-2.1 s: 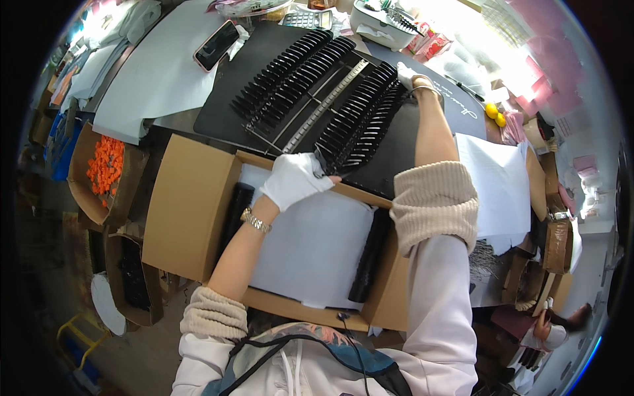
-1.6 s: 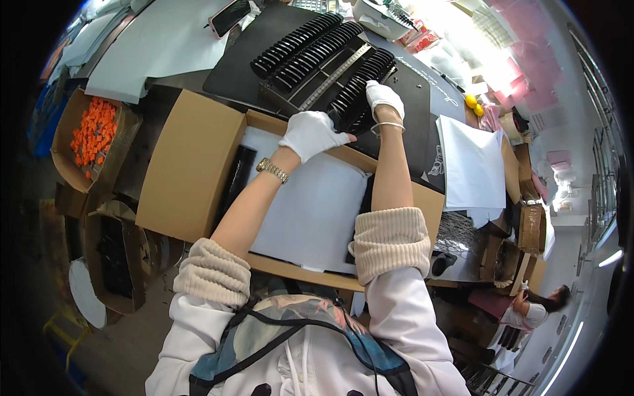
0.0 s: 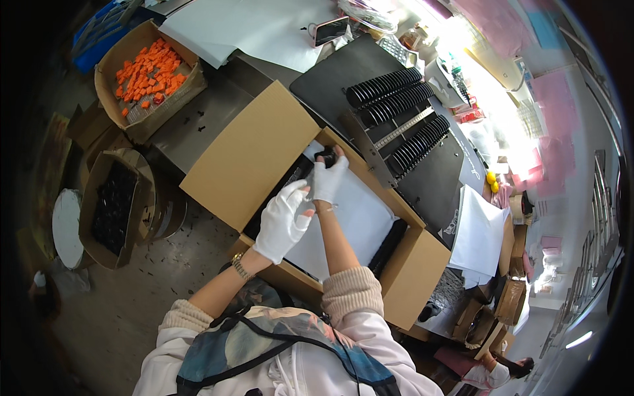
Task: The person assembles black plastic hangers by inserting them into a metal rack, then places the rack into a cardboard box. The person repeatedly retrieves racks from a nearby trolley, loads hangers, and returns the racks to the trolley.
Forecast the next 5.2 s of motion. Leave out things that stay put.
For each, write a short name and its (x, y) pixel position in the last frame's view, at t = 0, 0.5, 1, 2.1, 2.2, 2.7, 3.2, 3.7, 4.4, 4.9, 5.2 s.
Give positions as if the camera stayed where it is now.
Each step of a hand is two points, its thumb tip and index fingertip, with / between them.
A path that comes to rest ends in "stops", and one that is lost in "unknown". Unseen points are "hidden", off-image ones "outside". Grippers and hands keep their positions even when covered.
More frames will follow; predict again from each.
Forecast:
stack of black lenses: (327, 156) (315, 149) hidden hidden hidden hidden hidden hidden hidden hidden hidden
stack of black lenses: (398, 104) (398, 104) (398, 104) (396, 109) (403, 104) (377, 113) (342, 105) (354, 129) (351, 218) (337, 187) (337, 186)
left hand: (313, 211)/(306, 190) (299, 225)/(300, 222) (341, 117)/(333, 101) (371, 122)/(354, 125) (376, 114)/(357, 119) (366, 123)/(351, 127) (344, 102)/(334, 113) (355, 122)/(352, 130) (356, 224)/(354, 207) (320, 164)/(319, 161) (317, 163)/(315, 162)
right hand: (322, 157)/(338, 148) (315, 146)/(314, 144) (364, 140)/(383, 130) (428, 82)/(430, 85) (425, 81)/(422, 83) (398, 88)/(398, 98) (352, 97)/(353, 98) (355, 119)/(360, 122) (359, 221)/(352, 214) (333, 193)/(342, 174) (329, 195)/(339, 175)

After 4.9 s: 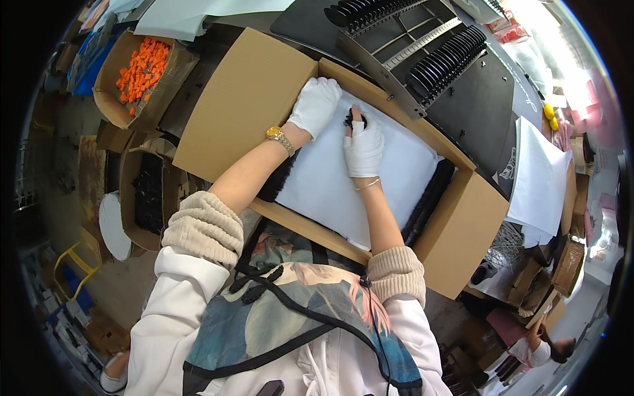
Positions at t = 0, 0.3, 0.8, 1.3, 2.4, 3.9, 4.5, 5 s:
stack of black lenses: (354, 121) (355, 121) (347, 96) (338, 92) hidden hidden hidden hidden
stack of black lenses: (446, 59) (446, 59) (446, 59) (446, 59) (446, 59) (444, 55) (423, 51) (412, 57)
single black lens: hidden hidden hidden hidden (332, 113) (488, 136) stops
left hand: (330, 98)/(329, 95) (326, 98)/(325, 97) (323, 104)/(321, 99) (323, 107)/(321, 97) (274, 147)/(278, 143) (435, 56)/(439, 44) (492, 23)/(478, 29) (473, 45)/(466, 35)
right hand: (352, 129)/(357, 105) (349, 133)/(353, 106) (336, 107)/(354, 92) (336, 106)/(349, 95) (339, 120)/(341, 104) (400, 78)/(419, 82) (389, 91)/(414, 88) (385, 89)/(415, 87)

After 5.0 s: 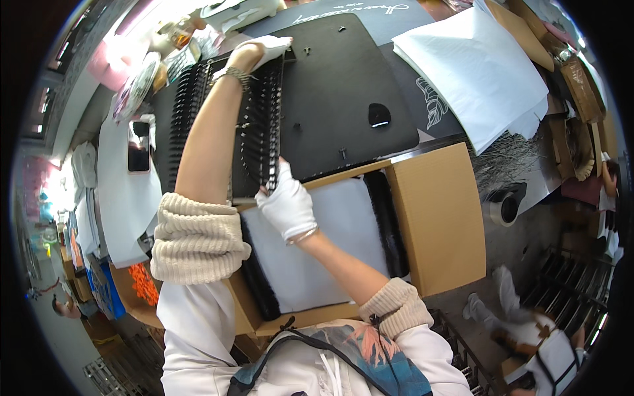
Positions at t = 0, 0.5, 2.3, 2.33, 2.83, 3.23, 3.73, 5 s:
metal lens rack: (241, 124) (241, 124) (241, 124) (241, 124) (241, 124) (241, 124) (241, 124) (232, 138)
stack of black lenses: (260, 129) (269, 140) (315, 337) (319, 338) (361, 314) (410, 278) (399, 283) hidden
left hand: (286, 46)/(277, 42) (288, 96)/(276, 100) (315, 313)/(327, 294) (324, 319)/(333, 297) (372, 320)/(379, 297) (386, 280)/(377, 279) (394, 270)/(384, 269) (371, 275)/(365, 272)
right hand: (260, 193)/(281, 155) (261, 172)/(271, 150) (315, 324)/(301, 302) (322, 326)/(309, 306) (368, 317)/(361, 303) (409, 286)/(416, 265) (409, 285)/(403, 274) (253, 190)/(250, 163)

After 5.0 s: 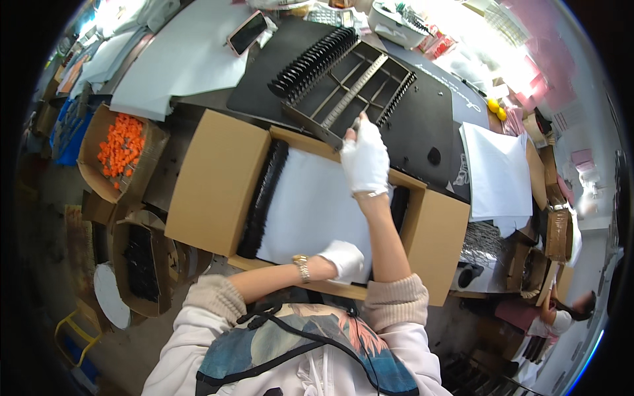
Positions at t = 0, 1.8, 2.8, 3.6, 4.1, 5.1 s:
metal lens rack: (349, 94) (376, 97) (377, 104) stops
stack of black lenses: (312, 61) (318, 95) (315, 123) (308, 140) (300, 231) (367, 270)
left hand: (356, 265)/(349, 262) (350, 52)/(343, 49) (340, 106)/(332, 115) (325, 131)/(325, 128) (300, 225)/(301, 215) (360, 248)/(375, 250)
right hand: (349, 134)/(363, 118) (367, 112)/(372, 119) (318, 127)/(334, 124) (326, 149)/(330, 144) (299, 234)/(293, 237) (359, 284)/(365, 253)

